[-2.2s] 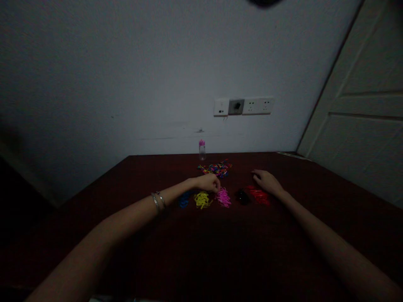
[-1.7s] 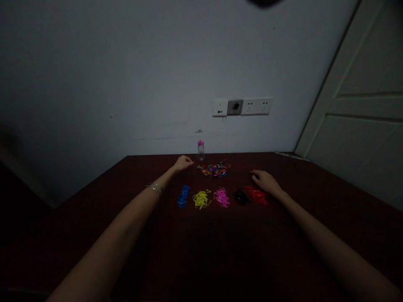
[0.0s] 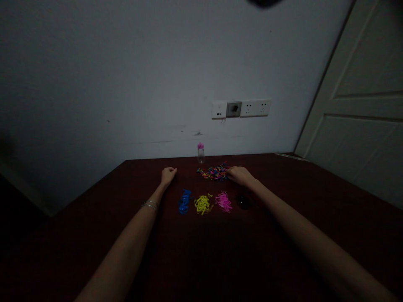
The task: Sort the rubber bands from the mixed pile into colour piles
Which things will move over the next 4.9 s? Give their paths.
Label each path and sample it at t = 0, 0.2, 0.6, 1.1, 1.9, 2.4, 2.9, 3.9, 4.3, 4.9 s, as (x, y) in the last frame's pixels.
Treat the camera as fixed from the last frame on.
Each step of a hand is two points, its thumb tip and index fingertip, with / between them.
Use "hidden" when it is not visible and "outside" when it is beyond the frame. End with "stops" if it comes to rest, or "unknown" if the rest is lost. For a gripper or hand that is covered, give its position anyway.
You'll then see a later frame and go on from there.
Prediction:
black rubber band: hidden hidden hidden hidden hidden hidden (224, 167) (235, 183) hidden hidden
left hand: (177, 169)/(177, 173) (177, 169)/(177, 172) (177, 169)/(177, 172) (177, 169)/(177, 173) (173, 168)/(174, 173) (173, 168)/(174, 173) (173, 169)/(174, 173) (176, 168)/(177, 173) (196, 173)/(195, 173) (199, 172)/(198, 172)
right hand: (229, 175)/(228, 175) (229, 174)/(228, 175) (227, 174)/(227, 174) (227, 170)/(228, 170) (233, 187)/(234, 187) (223, 183)/(229, 180) (224, 178)/(227, 176) (234, 182)/(235, 184) (259, 169)/(258, 171) (257, 171)/(256, 173)

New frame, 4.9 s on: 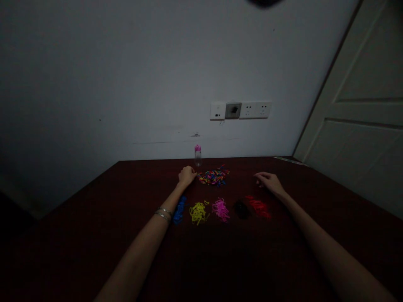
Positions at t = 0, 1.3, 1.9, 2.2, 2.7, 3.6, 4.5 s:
blue rubber band: hidden (198, 167) (192, 174) (181, 190) hidden hidden hidden
left hand: (196, 175)/(195, 174) (195, 170)/(196, 172) (189, 175)/(193, 173) (181, 189)/(183, 188) (183, 188)/(183, 190) (175, 165)/(178, 170) (177, 167)/(179, 172)
right hand: (256, 175)/(254, 177) (255, 176)/(254, 177) (256, 176)/(254, 177) (256, 176)/(254, 177) (256, 176)/(254, 177) (250, 176)/(249, 177) (230, 187)/(224, 184)

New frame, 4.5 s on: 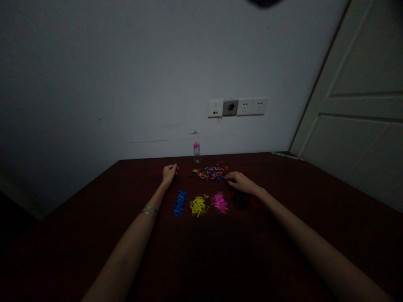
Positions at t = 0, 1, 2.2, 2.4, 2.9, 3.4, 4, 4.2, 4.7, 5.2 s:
blue rubber band: (225, 179) (228, 177) (199, 183) (183, 195) hidden hidden hidden hidden hidden hidden
left hand: (176, 164)/(179, 169) (178, 165)/(179, 171) (179, 166)/(181, 171) (179, 166)/(181, 171) (179, 166)/(181, 171) (179, 166)/(180, 171) (210, 173)/(211, 170) (222, 182)/(224, 177) (226, 182)/(226, 178) (226, 182)/(228, 178)
right hand: (229, 182)/(223, 180) (230, 175)/(229, 175) (201, 183)/(198, 183) (188, 196)/(182, 197) (215, 180)/(210, 179) (261, 181)/(256, 179) (258, 181)/(253, 177) stops

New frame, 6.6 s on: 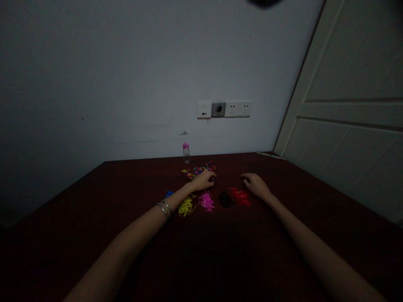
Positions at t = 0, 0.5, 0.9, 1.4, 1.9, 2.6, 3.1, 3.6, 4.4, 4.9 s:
blue rubber band: (215, 181) (216, 179) (204, 183) (188, 189) (167, 196) (167, 196) hidden hidden hidden hidden
left hand: (212, 183)/(216, 178) (213, 181)/(217, 180) (211, 177)/(216, 173) (178, 183)/(186, 176) (164, 202)/(171, 196) (164, 204)/(170, 196) (162, 183)/(166, 180) (165, 172)/(169, 170) stops
right hand: (245, 180)/(241, 176) (245, 181)/(240, 177) (245, 180)/(240, 177) (245, 180)/(241, 177) (245, 180)/(242, 177) (245, 180)/(242, 177) (246, 180)/(242, 177) (246, 180)/(241, 177) (224, 177)/(220, 175) (184, 177)/(185, 176)

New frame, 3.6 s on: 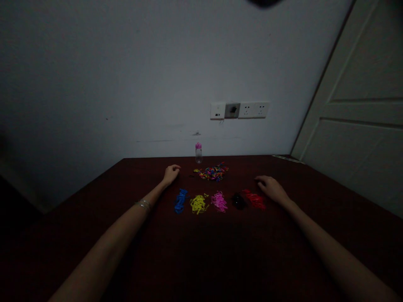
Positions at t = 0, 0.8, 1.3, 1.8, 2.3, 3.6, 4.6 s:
red rubber band: (191, 175) (191, 175) (192, 176) (193, 176) (205, 174) (251, 185) hidden
left hand: (177, 170)/(181, 168) (176, 170)/(179, 169) (176, 170)/(179, 169) (176, 170)/(179, 170) (176, 170)/(179, 170) (173, 167)/(175, 167) (197, 180)/(197, 178)
right hand: (259, 183)/(254, 180) (237, 178)/(232, 176) (196, 176)/(196, 175) (194, 176)/(194, 176) (206, 172)/(207, 174) (252, 183)/(249, 183) (256, 185)/(253, 182)

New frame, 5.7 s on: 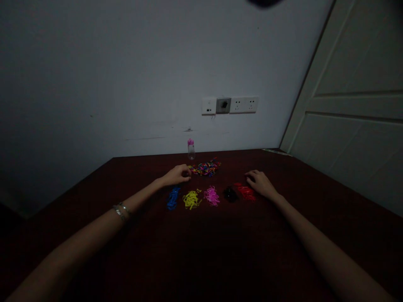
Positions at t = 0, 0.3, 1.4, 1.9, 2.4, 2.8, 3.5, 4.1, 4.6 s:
yellow rubber band: (191, 174) (190, 192) hidden hidden hidden hidden hidden hidden hidden
dark red rubber band: hidden hidden hidden hidden hidden hidden (219, 165) (226, 165) (216, 176)
left hand: (190, 179)/(192, 177) (188, 197)/(191, 194) (170, 167)/(171, 165) stops
right hand: (248, 178)/(245, 176) (248, 178)/(245, 176) (248, 178)/(245, 176) (248, 178)/(245, 176) (232, 171)/(230, 170) (221, 166)/(221, 163) (220, 165)/(221, 165) (227, 164)/(227, 163) (219, 179)/(216, 174)

